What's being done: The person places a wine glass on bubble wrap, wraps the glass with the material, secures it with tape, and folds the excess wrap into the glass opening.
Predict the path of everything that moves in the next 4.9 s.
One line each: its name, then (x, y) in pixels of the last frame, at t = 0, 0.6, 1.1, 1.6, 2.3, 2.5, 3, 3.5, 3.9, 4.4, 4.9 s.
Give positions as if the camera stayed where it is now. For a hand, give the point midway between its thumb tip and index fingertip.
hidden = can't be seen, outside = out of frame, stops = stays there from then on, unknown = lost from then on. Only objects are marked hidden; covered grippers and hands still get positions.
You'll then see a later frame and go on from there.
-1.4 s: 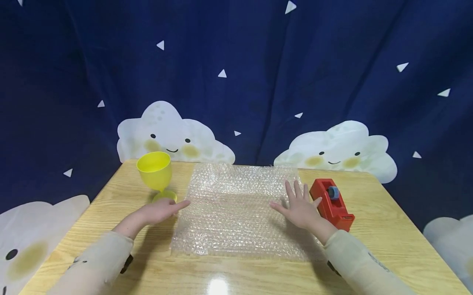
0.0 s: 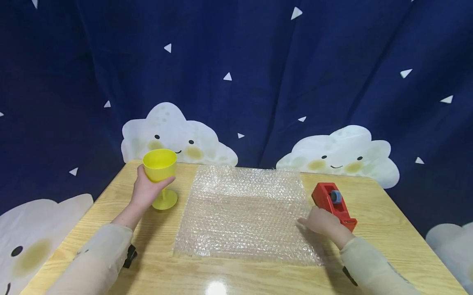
yellow plastic wine glass: (161, 178) (185, 174) (226, 175) (256, 184) (286, 207) (289, 209) (294, 214) (291, 215) (289, 215) stops
left hand: (162, 170) (187, 166) (227, 168) (257, 173) (285, 192) (288, 194) (296, 201) (291, 201) (286, 201) (283, 200) (280, 199)
right hand: (307, 224) (311, 232) (311, 230) (312, 224) (312, 225) (312, 224) (311, 224) (311, 224) (311, 224) (312, 223) (313, 212)

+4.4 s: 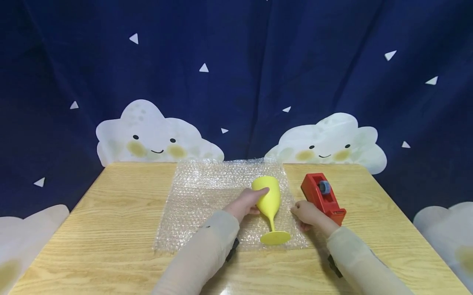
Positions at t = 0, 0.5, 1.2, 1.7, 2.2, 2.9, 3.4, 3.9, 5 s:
yellow plastic wine glass: (269, 207) (268, 208) (265, 208) (260, 208) (256, 209) (253, 209) stops
left hand: (265, 192) (263, 192) (254, 190) (259, 191) (256, 193) (253, 193) (252, 194) (248, 194) (247, 193)
right hand: (296, 213) (295, 202) (276, 195) (264, 199) (262, 204) (274, 192) (267, 194) (264, 193) (256, 198)

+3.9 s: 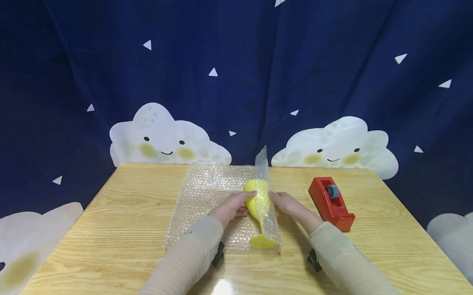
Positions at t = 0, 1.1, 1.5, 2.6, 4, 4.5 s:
left hand: (257, 196) (255, 195) (255, 193) (249, 196) (246, 194) (244, 195)
right hand: (272, 196) (264, 200) (266, 198) (268, 194) (257, 201) (255, 202)

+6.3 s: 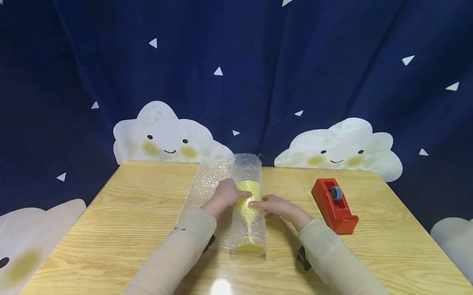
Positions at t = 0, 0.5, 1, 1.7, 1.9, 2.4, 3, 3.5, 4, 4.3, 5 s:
yellow plastic wine glass: (248, 212) (246, 213) (244, 212) (245, 212) (245, 212) (242, 213) stops
left hand: (247, 193) (241, 195) (241, 197) (241, 193) (240, 193) stops
right hand: (256, 206) (254, 204) (252, 204) (250, 204) stops

